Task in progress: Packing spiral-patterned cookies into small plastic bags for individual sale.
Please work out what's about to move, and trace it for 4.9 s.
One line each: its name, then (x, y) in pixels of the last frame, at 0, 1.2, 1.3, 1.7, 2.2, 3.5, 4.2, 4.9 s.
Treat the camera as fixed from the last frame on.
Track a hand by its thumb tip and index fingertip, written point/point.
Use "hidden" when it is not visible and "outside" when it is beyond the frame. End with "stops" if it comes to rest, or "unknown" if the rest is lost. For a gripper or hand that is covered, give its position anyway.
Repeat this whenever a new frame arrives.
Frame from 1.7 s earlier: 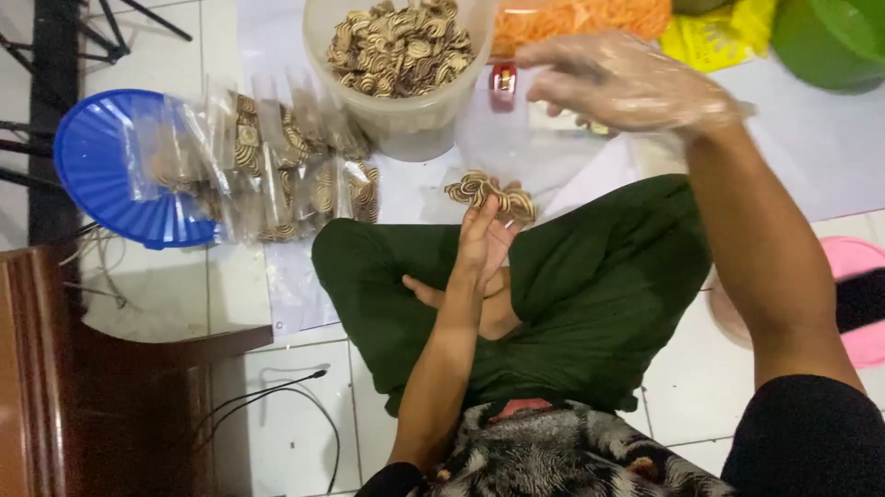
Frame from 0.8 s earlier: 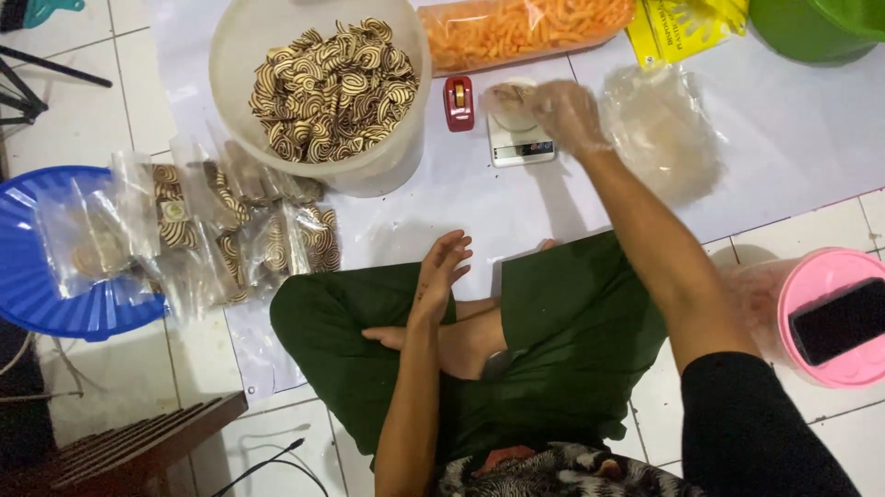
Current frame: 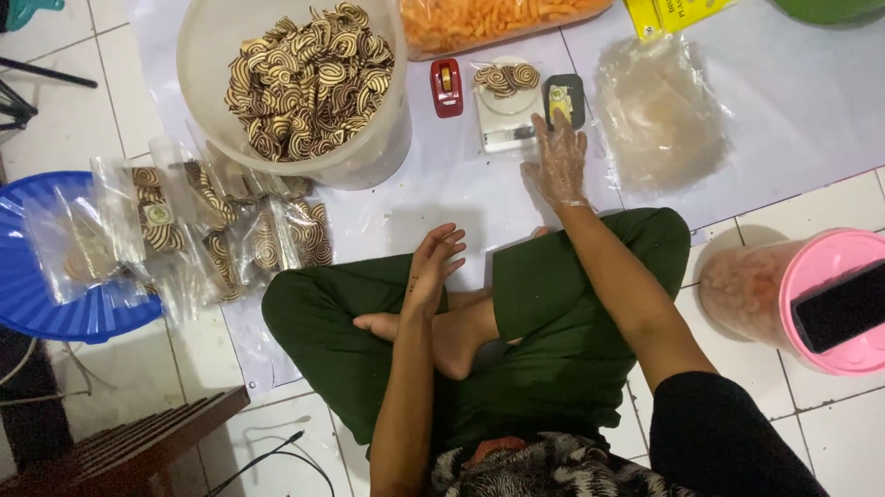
small clear bag of spiral cookies: (506, 79) (381, 251) (366, 250) (358, 245) (349, 238) (387, 243) (396, 235) (488, 66)
single spiral cookie: hidden hidden hidden hidden (266, 57) (340, 216) (407, 229) hidden
left hand: (452, 240)/(454, 226) (333, 240)/(371, 239) (326, 244)/(363, 241) (322, 250)/(345, 232) (314, 247)/(331, 226) (343, 246)/(373, 228) (398, 255)/(404, 208) (453, 237)/(459, 221)
right hand: (525, 166)/(533, 113) (402, 221)/(426, 242) (392, 211)/(405, 221) (303, 48)/(287, 46) (265, 62)/(272, 61) (357, 208)/(325, 188) (430, 237)/(416, 108) (511, 23)/(504, 19)

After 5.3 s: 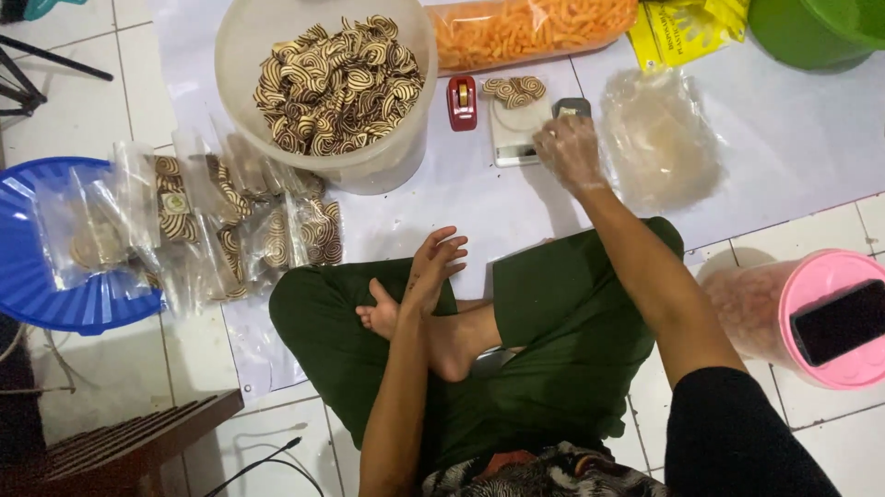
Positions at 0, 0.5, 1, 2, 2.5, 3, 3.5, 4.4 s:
small clear bag of spiral cookies: (514, 91) (514, 91) (514, 91) (521, 247) (480, 248) (462, 262) (447, 266) (438, 247)
left hand: (454, 241)/(453, 229) (461, 240)/(461, 229) (463, 241)/(464, 230) (495, 293)/(450, 180) (405, 236)/(442, 215) (390, 256)/(420, 212) (404, 248)/(415, 234) (394, 247)/(392, 233)
right hand: (538, 140)/(539, 139) (542, 175)/(537, 139) (539, 177)/(538, 141) (543, 190)/(524, 172) (523, 207)/(511, 215) (516, 226)/(505, 233) (483, 225)/(470, 205) (484, 228)/(480, 219)

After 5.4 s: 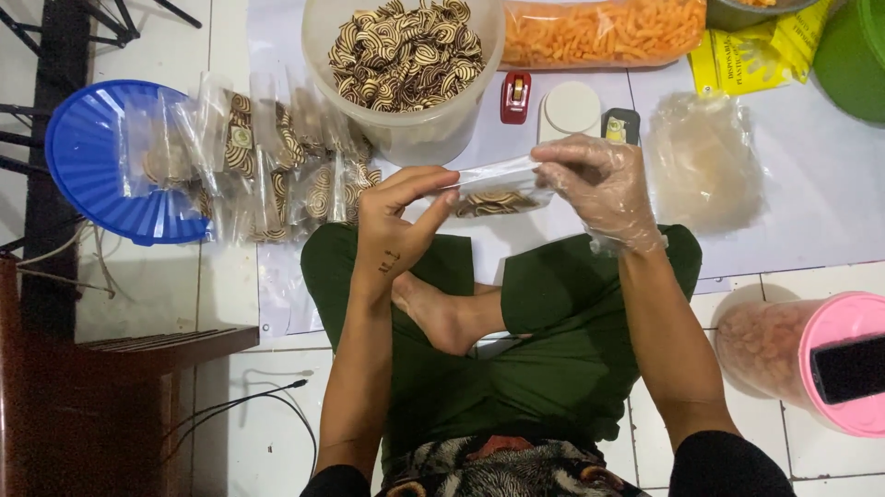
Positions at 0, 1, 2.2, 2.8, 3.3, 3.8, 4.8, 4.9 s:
left hand: (452, 191)/(456, 171) (444, 183)/(449, 173) (442, 174)/(455, 167) (448, 178)/(450, 156) (443, 184)/(461, 176) (445, 177)/(458, 168) (436, 164)/(444, 156) (437, 167)/(448, 162)
right hand: (545, 169)/(538, 159) (541, 163)/(539, 149) (554, 141)/(544, 133) (554, 147)/(545, 130) (562, 147)/(552, 144) (559, 142)/(553, 135) (541, 146)/(543, 153) (538, 153)/(544, 163)

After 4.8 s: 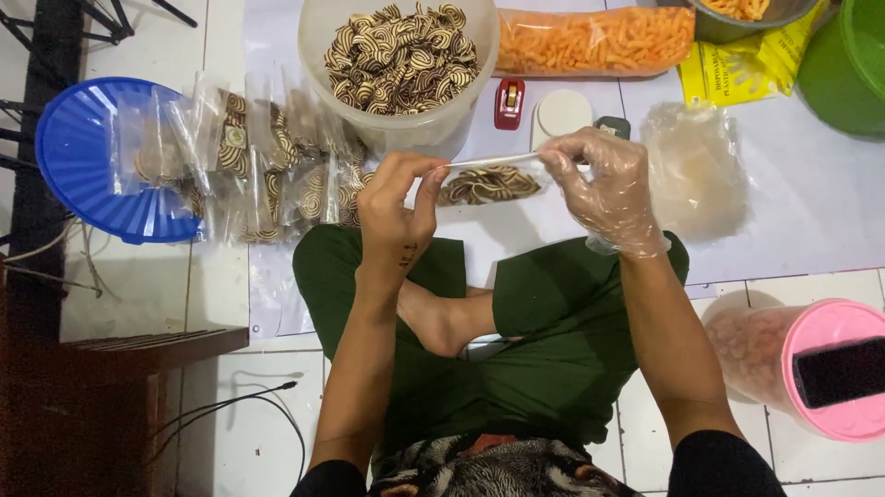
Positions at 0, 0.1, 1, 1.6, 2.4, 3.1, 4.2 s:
small clear bag of spiral cookies: (488, 181) (484, 186) (561, 195) (642, 115) (612, 126) (604, 134) (597, 139)
left hand: (439, 165)/(447, 158) (440, 168)/(451, 164) (464, 154)/(489, 146) (596, 297)/(611, 268) (513, 116)/(504, 119) (506, 127)/(503, 134) (499, 147)/(499, 148)
right hand: (542, 149)/(544, 156) (539, 156)/(545, 166) (571, 168)/(569, 168) (659, 102)/(661, 96) (625, 132)/(622, 134) (610, 136)/(610, 137) (604, 141)/(605, 139)

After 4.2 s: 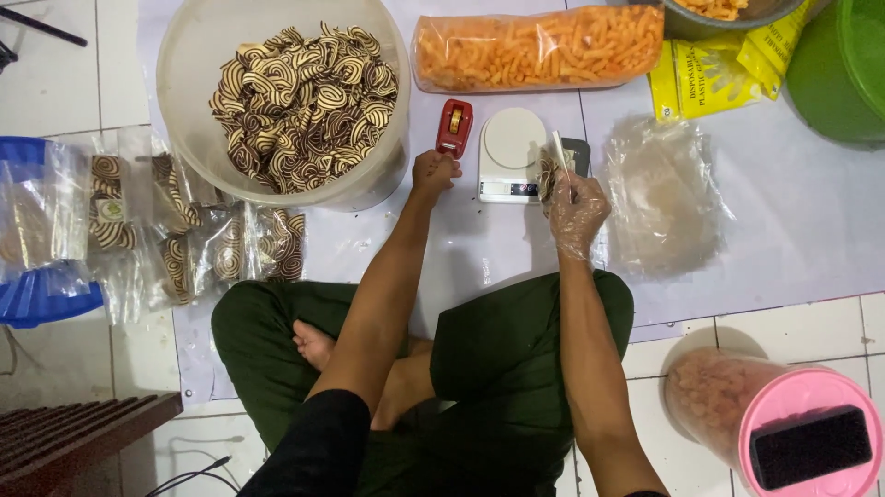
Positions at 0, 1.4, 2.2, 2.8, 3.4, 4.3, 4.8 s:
small clear bag of spiral cookies: (552, 173) (485, 313) (449, 369) (353, 347) outside (180, 164) (172, 165)
left hand: (450, 159)/(451, 158) (473, 321)/(467, 287) (419, 380)/(405, 380) (321, 356)/(318, 354) outside (128, 157)/(140, 171) (150, 157)/(127, 167)
right hand: (560, 175)/(561, 173) (478, 343)/(482, 330) (437, 394)/(429, 384) (345, 370)/(327, 338) (399, 309)/(393, 303) (435, 306)/(426, 302) (437, 307)/(430, 302)

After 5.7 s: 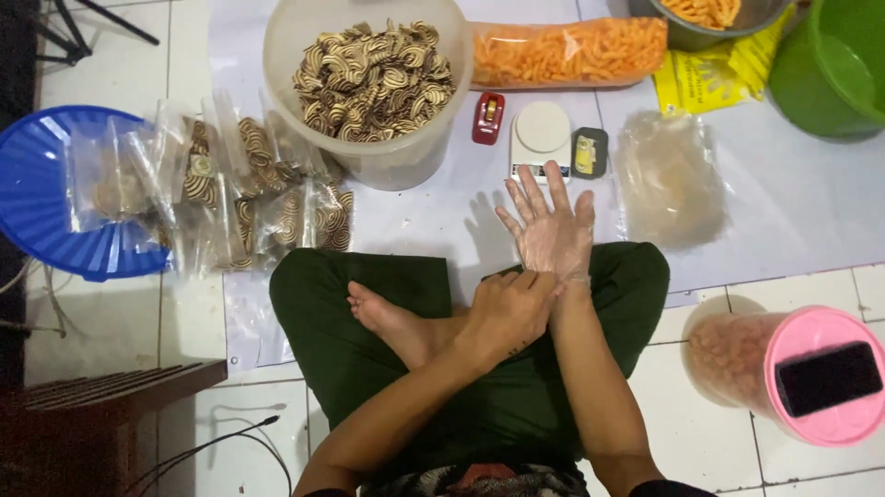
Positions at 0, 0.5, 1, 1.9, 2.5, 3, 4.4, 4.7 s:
empty clear plastic bag: hidden hidden (698, 170) (682, 151) (460, 264) (455, 281) (402, 277) (384, 238)
left hand: (554, 285)/(539, 297) (564, 298)/(527, 277) (546, 286)/(531, 267) (495, 267)/(478, 242) (404, 233)/(409, 225) (386, 245)/(395, 241) (398, 277)/(395, 292) (406, 265)/(401, 297)
right hand: (596, 192)/(550, 163) (618, 190)/(554, 159) (618, 149)/(628, 128) (712, 153)/(663, 154) (516, 277)/(497, 252) (517, 266)/(509, 258) (412, 260)/(410, 252) (404, 265)/(405, 242)

